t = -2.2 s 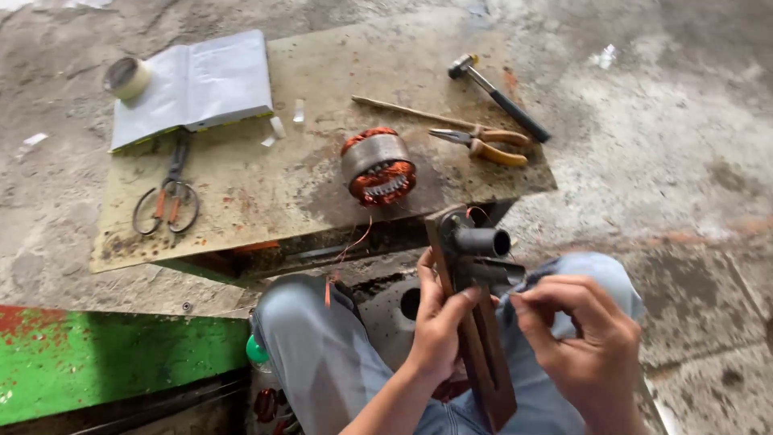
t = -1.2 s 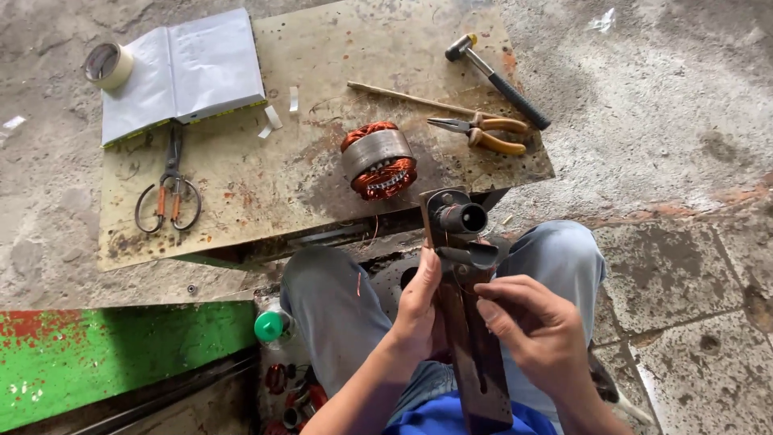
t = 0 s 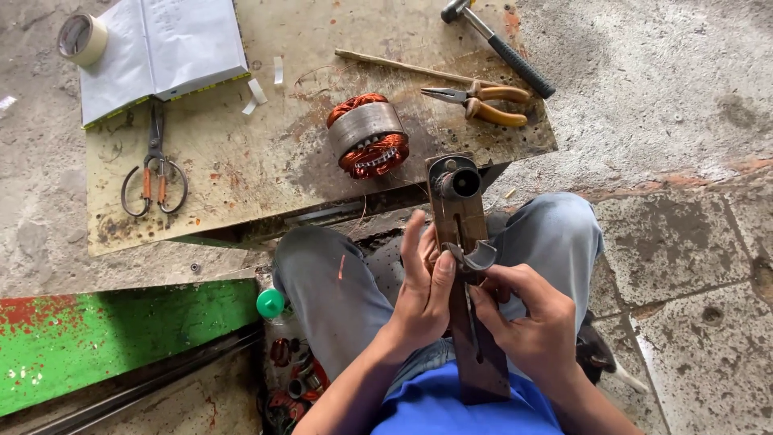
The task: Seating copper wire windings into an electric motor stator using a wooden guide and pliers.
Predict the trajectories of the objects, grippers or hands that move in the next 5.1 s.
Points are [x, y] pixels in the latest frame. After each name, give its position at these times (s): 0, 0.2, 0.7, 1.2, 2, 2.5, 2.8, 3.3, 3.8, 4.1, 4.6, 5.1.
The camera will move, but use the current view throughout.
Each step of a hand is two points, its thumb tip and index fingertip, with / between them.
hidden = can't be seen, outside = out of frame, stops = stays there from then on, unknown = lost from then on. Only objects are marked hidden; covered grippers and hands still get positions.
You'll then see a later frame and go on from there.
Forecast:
wooden coil winding jig with grey pipe pegs: [469, 278] [474, 282] [500, 294] [506, 305] [441, 293] [441, 298] [447, 298] [450, 299] [459, 297] [463, 291] [315, 325] [313, 260]
left hand: [449, 260]/[430, 220] [469, 274]/[474, 246] [510, 298]/[525, 260] [518, 316]/[540, 281] [424, 310]/[426, 262] [415, 326]/[417, 283] [429, 336]/[430, 285] [431, 346]/[430, 297] [441, 347]/[446, 292] [451, 330]/[456, 267] [242, 320]/[314, 251] [258, 240]/[297, 198]
right hand: [475, 289]/[481, 272] [477, 295]/[479, 274] [547, 218]/[546, 185] [538, 201]/[518, 155] [489, 325]/[482, 298] [477, 304]/[463, 277] [479, 309]/[467, 284] [488, 296]/[470, 285] [493, 301]/[470, 289] [494, 268]/[481, 288] [386, 348]/[367, 314] [434, 232]/[450, 208]

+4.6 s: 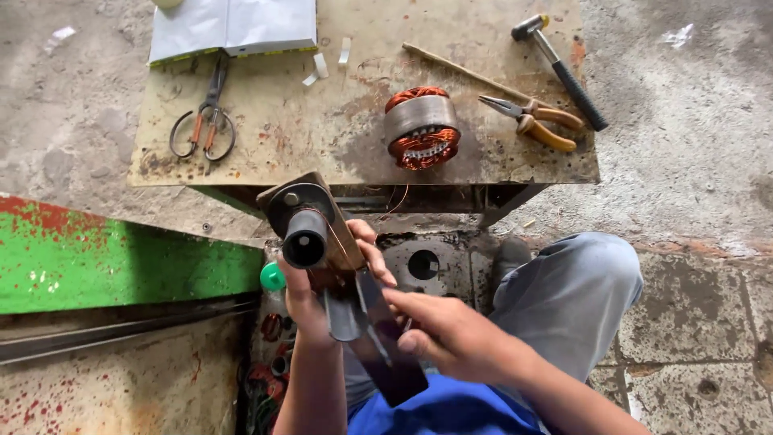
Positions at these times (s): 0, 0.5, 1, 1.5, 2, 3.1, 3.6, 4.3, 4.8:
wooden coil winding jig with grey pipe pegs: [344, 288] [351, 228] [297, 164] [274, 196] [243, 308] [416, 285] [434, 275] [445, 269] [436, 266]
thin copper wire: hidden hidden hidden hidden [438, 178] [431, 180] [448, 196] [437, 226] [423, 163]
left hand: [285, 261]/[360, 216] [307, 195]/[348, 166] [240, 112]/[279, 89] [209, 147]/[263, 116] [210, 330]/[226, 238] [381, 219]/[424, 207] [407, 201]/[448, 199] [415, 194]/[449, 201] [411, 193]/[445, 187]
right hand: [404, 327]/[390, 292] [462, 234]/[483, 214] [486, 216]/[499, 199] [368, 195]/[369, 196] [446, 204]/[442, 185] [434, 191]/[433, 173] [468, 214]/[463, 204] [431, 271]/[441, 272] [430, 164]/[424, 158]

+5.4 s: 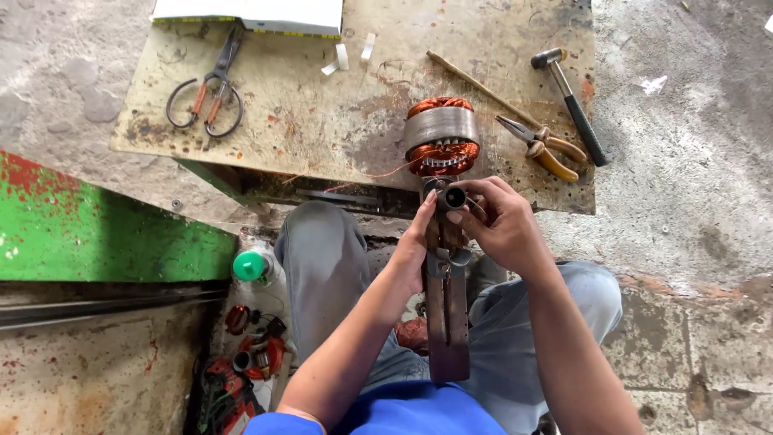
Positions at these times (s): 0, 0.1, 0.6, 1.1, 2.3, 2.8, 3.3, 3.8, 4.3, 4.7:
wooden coil winding jig with grey pipe pegs: [447, 278] [446, 280] [433, 243] [415, 289] [560, 144] [543, 145] [478, 131] [503, 129] [528, 152] [540, 145]
thin copper wire: [465, 199] [466, 199] [455, 205] [459, 206] [455, 194] [454, 194] [480, 235] [472, 244] [479, 239] [489, 248]
left hand: [434, 197]/[456, 203] [435, 196]/[462, 210] [461, 252]/[430, 215] [470, 408]/[468, 368] [506, 267]/[471, 204] [507, 264]/[464, 204] [457, 237]/[448, 215] [462, 235]/[459, 224] [463, 247]/[455, 232] [465, 246]/[470, 240]
right hand: [449, 215]/[455, 187] [451, 219]/[458, 191] [465, 252]/[449, 237] [504, 346]/[470, 329] [515, 246]/[512, 243] [505, 238]/[499, 242] [503, 307]/[500, 268] [458, 304]/[471, 307] [495, 252]/[484, 247] [481, 269]/[482, 268]

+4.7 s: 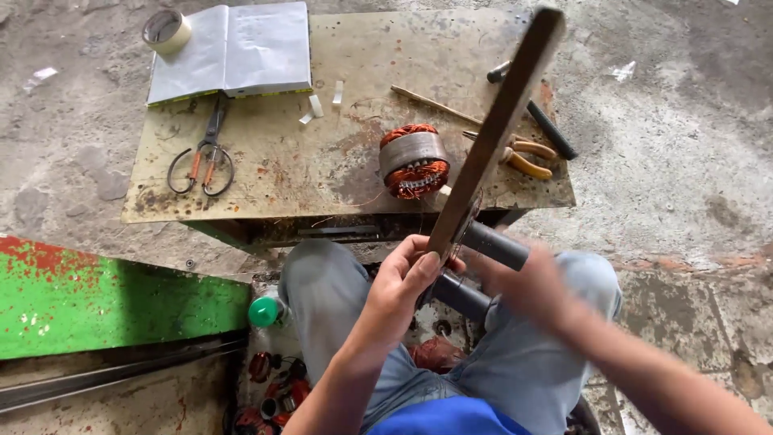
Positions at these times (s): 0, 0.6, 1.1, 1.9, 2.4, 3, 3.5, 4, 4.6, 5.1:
wooden coil winding jig with grey pipe pegs: [486, 157] [494, 162] [486, 170] [497, 158] [488, 161] [493, 162] [463, 168] [482, 157] [480, 151] [473, 166]
thin copper wire: [469, 256] [479, 255] [476, 248] [485, 250] [478, 258] [477, 261] [457, 249] [470, 256] [466, 248] [463, 253]
left hand: [436, 258]/[445, 251] [442, 259]/[448, 250] [447, 261]/[438, 242] [448, 257]/[448, 245] [440, 260]/[444, 249] [430, 261]/[434, 252] [421, 256]/[419, 246] [425, 257]/[428, 248] stops
right hand: [464, 277]/[466, 276] [504, 245]/[501, 244] [476, 323]/[459, 314] [452, 321]/[448, 308] [505, 241]/[498, 240] [486, 258]/[482, 247] [464, 307]/[457, 306] [448, 315]/[428, 294] [433, 323]/[434, 329] [497, 237]/[487, 231]

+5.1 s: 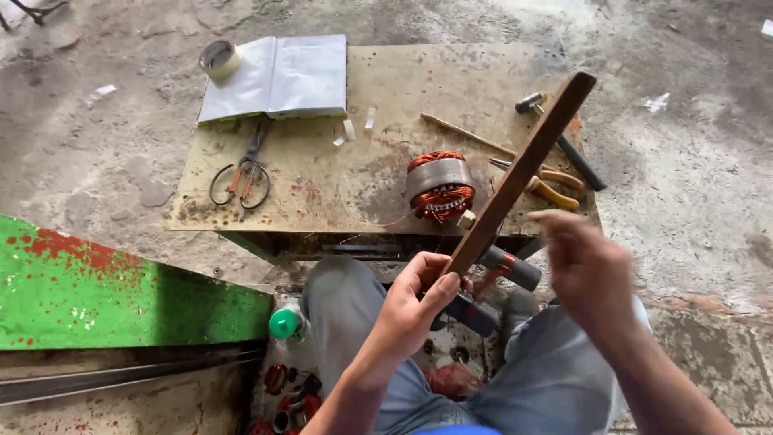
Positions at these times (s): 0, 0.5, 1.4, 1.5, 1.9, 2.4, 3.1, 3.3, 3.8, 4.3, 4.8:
wooden coil winding jig with grey pipe pegs: [510, 191] [506, 183] [528, 199] [528, 194] [523, 190] [525, 250] [503, 199] [498, 194] [495, 205] [502, 202] [499, 212]
thin copper wire: [495, 275] [497, 265] [509, 272] [504, 269] [497, 275] [492, 305] [488, 279] [485, 282] [484, 277] [486, 291] [483, 282]
left hand: [457, 277]/[460, 268] [461, 277]/[459, 263] [476, 273]/[471, 267] [477, 272]/[474, 266] [465, 270]/[470, 264] [466, 300]/[458, 275] [466, 291]/[456, 265] [455, 284]/[456, 266] [451, 284]/[444, 268] [452, 287]/[449, 272] [453, 284]/[446, 266]
right hand: [532, 262]/[521, 256] [459, 344]/[464, 347] [539, 267]/[523, 248] [513, 307]/[482, 280] [462, 337]/[475, 339] [508, 274]/[507, 283] [466, 353]/[456, 345] [500, 282]/[492, 273] [493, 330]/[484, 322] [467, 317]/[472, 313] [507, 310]/[486, 299]

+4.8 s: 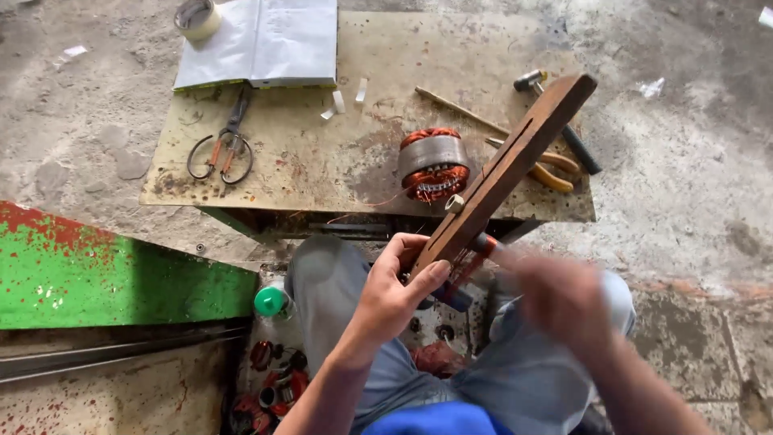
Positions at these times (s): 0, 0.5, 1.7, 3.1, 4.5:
wooden coil winding jig with grey pipe pegs: [493, 191] [498, 178] [505, 170] [501, 172] [504, 159]
right hand: [497, 292]/[477, 281] [458, 337]/[463, 340] [467, 291]/[460, 296] [539, 263]/[523, 253] [449, 326]/[447, 314]

